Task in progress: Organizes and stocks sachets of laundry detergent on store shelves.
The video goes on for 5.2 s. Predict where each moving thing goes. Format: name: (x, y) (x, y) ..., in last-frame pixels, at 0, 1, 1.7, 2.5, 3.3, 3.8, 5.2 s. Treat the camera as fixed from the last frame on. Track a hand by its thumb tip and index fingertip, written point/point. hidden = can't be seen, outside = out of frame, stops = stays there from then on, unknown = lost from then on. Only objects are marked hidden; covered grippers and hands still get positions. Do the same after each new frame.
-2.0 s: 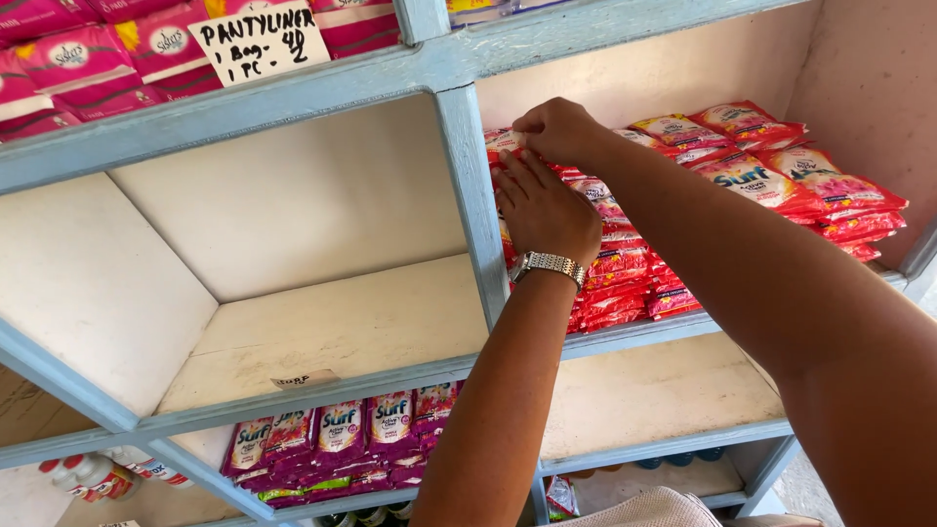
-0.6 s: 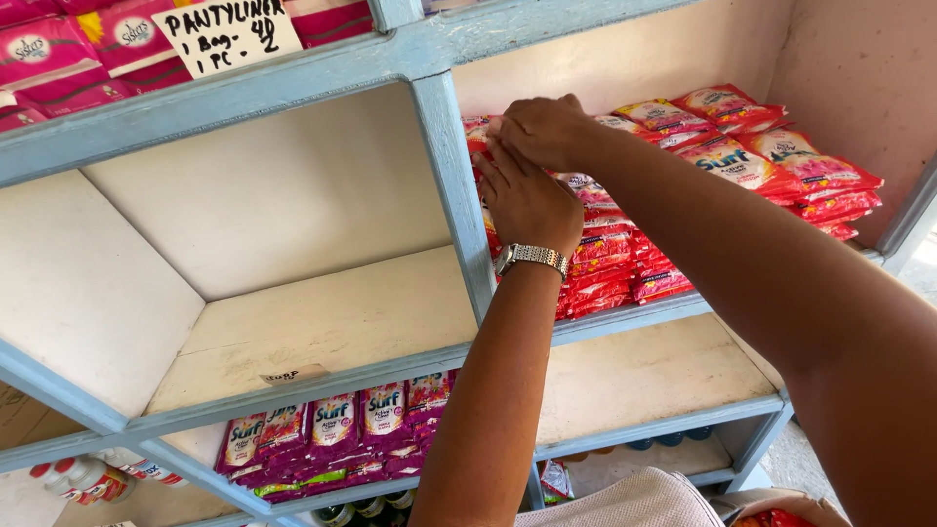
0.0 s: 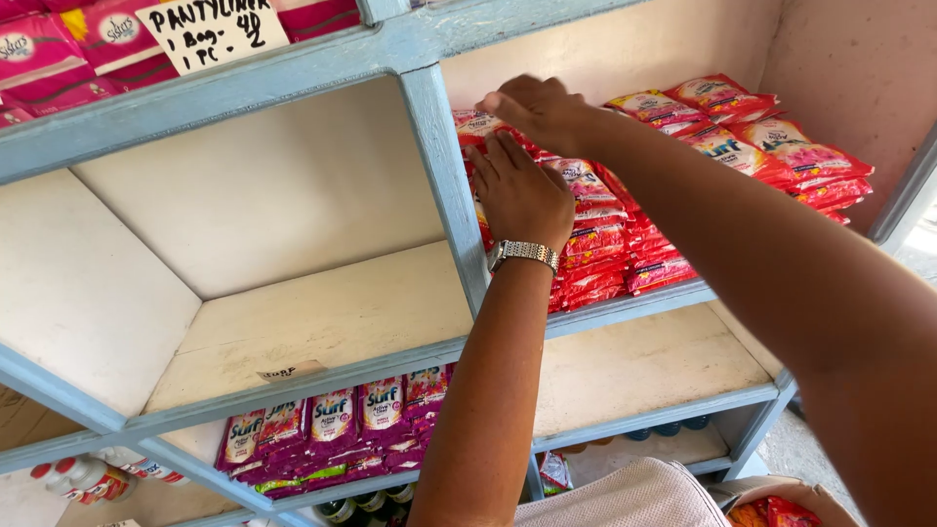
red Surf twin sachet pack: hidden outside outside outside outside outside (731, 406)
left hand: (546, 166)/(498, 131) (721, 499)/(727, 475) outside outside outside outside outside/(721, 458)
right hand: (490, 105)/(497, 113) (840, 512)/(833, 490) outside outside outside outside (813, 446)/(819, 438)

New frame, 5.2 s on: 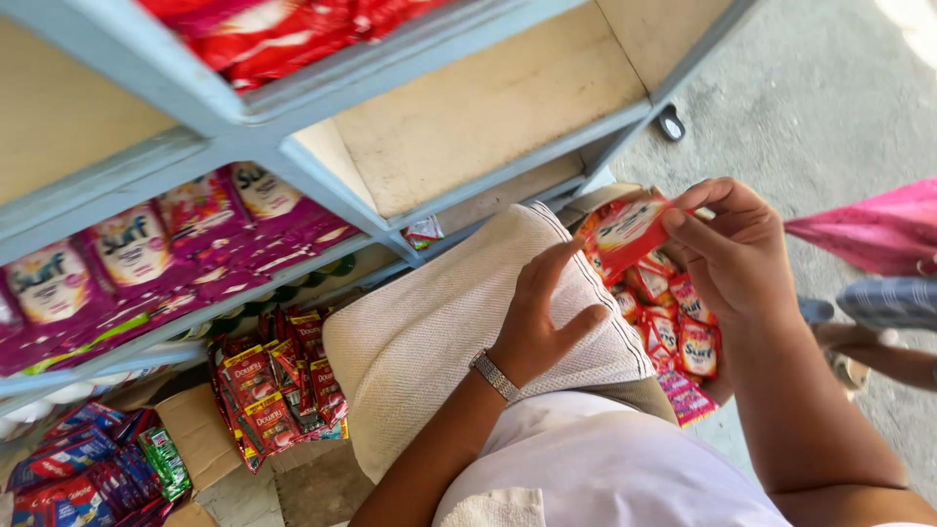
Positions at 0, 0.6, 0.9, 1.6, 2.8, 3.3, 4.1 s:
red Surf twin sachet pack: (627, 231) (420, 321) (425, 324) (468, 329) (510, 426) (530, 410) (546, 429)
left hand: (603, 310)/(583, 243) (434, 294)/(440, 265) (432, 284)/(440, 266) (461, 297)/(468, 274) (474, 311)/(484, 303) (487, 330)/(497, 326) (496, 336)/(478, 311)
right hand: (679, 216)/(688, 207) (514, 325)/(496, 288) (516, 339)/(511, 338) (526, 343)/(517, 327) (518, 354)/(509, 327) (538, 320)/(525, 317) (530, 328)/(510, 314)

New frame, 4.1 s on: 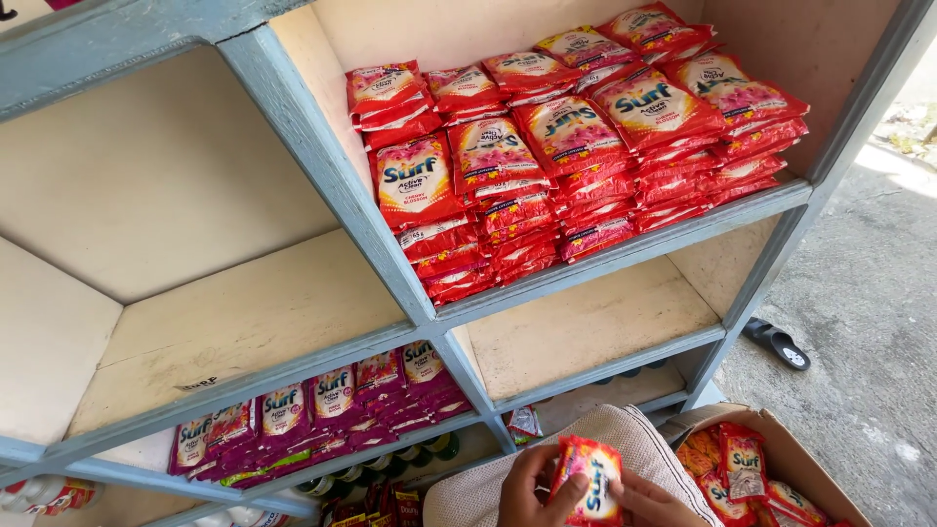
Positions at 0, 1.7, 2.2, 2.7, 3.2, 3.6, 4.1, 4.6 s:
red Surf twin sachet pack: (591, 480) (566, 473) (560, 452) (582, 347) (518, 74) (486, 36) (471, 72) (503, 80)
left hand: (577, 472)/(562, 450) (505, 480)/(562, 477) (520, 421)/(530, 403) (531, 324)/(546, 307) (471, 41)/(467, 35) (435, 5)/(423, 14) (418, 51)/(437, 41) (500, 31)/(483, 60)
right hand: (614, 481)/(596, 467) outside/(584, 518) (628, 471)/(600, 428) (637, 372)/(614, 349) (584, 106)/(562, 104) (534, 45)/(547, 29) (509, 86)/(499, 64) (520, 77)/(512, 45)

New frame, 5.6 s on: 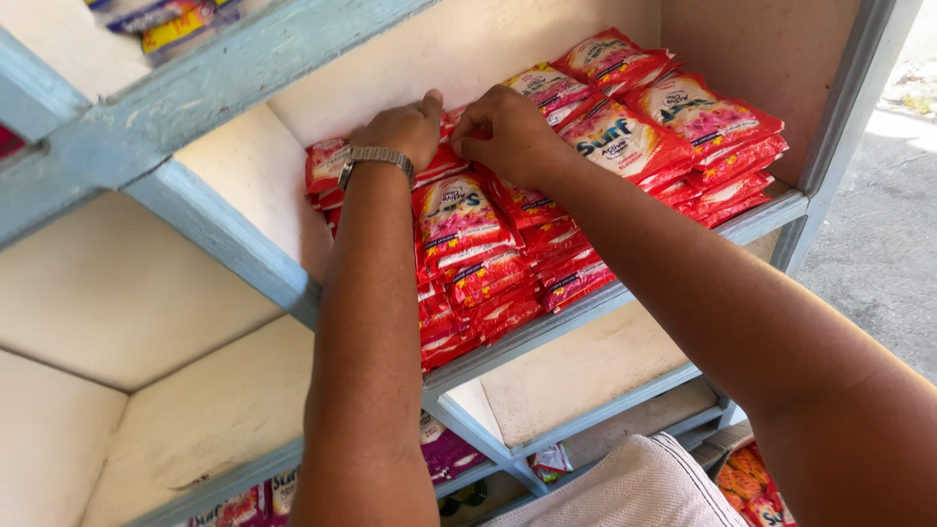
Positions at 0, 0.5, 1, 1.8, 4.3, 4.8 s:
left hand: (434, 91)/(420, 108) (510, 447)/(484, 388) outside outside unknown

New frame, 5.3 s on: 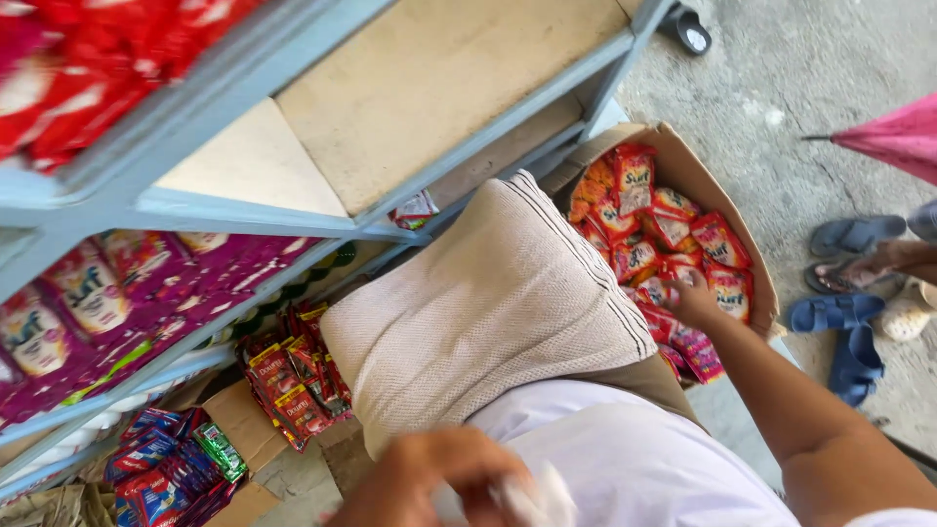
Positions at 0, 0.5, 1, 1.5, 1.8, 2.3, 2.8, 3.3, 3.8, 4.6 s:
red Surf twin sachet pack: hidden (603, 315) (603, 315) (603, 315) (600, 315) (628, 279) (647, 188) (441, 233) (381, 295) (373, 294)
left hand: (486, 526)/(489, 479) (448, 363)/(441, 341) (462, 346)/(457, 326) (463, 350)/(458, 331) (465, 352)/(460, 333) (454, 352)/(449, 333) (423, 355)/(422, 332) (420, 291)/(401, 250) (325, 315)/(342, 290) (324, 319)/(271, 270)
right hand: (659, 303)/(662, 281) (681, 274)/(689, 254) (655, 314)/(652, 286) (623, 326)/(620, 314) (608, 350)/(598, 326) (633, 291)/(631, 285) (663, 214)/(657, 196) (465, 236)/(436, 201) (422, 270)/(398, 204) (407, 263)/(388, 220)

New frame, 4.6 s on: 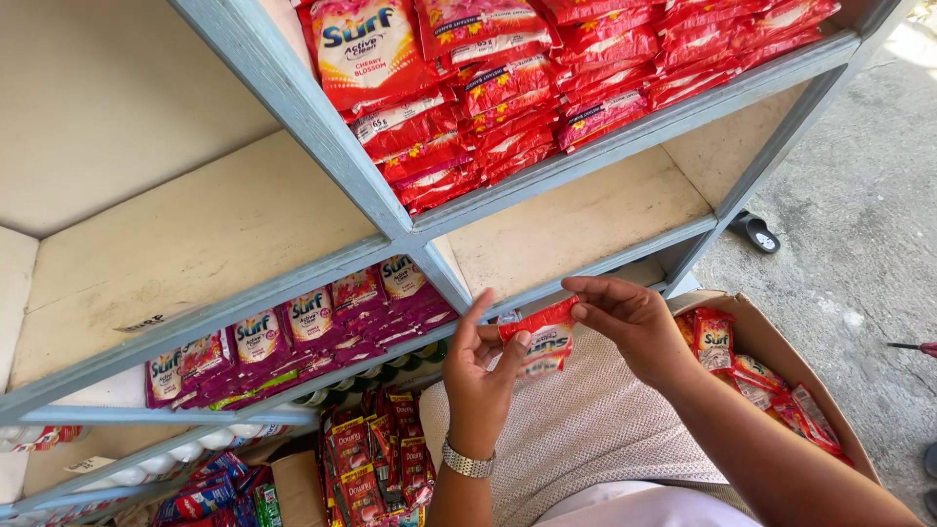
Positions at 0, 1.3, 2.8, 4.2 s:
red Surf twin sachet pack: (539, 337) (573, 353) (580, 370) (625, 1)
left hand: (525, 335)/(492, 299) (568, 404)/(572, 393) (587, 381)/(582, 361) outside
right hand: (581, 311)/(569, 282) (578, 284)/(573, 282) (592, 380)/(602, 331) (723, 63)/(699, 22)

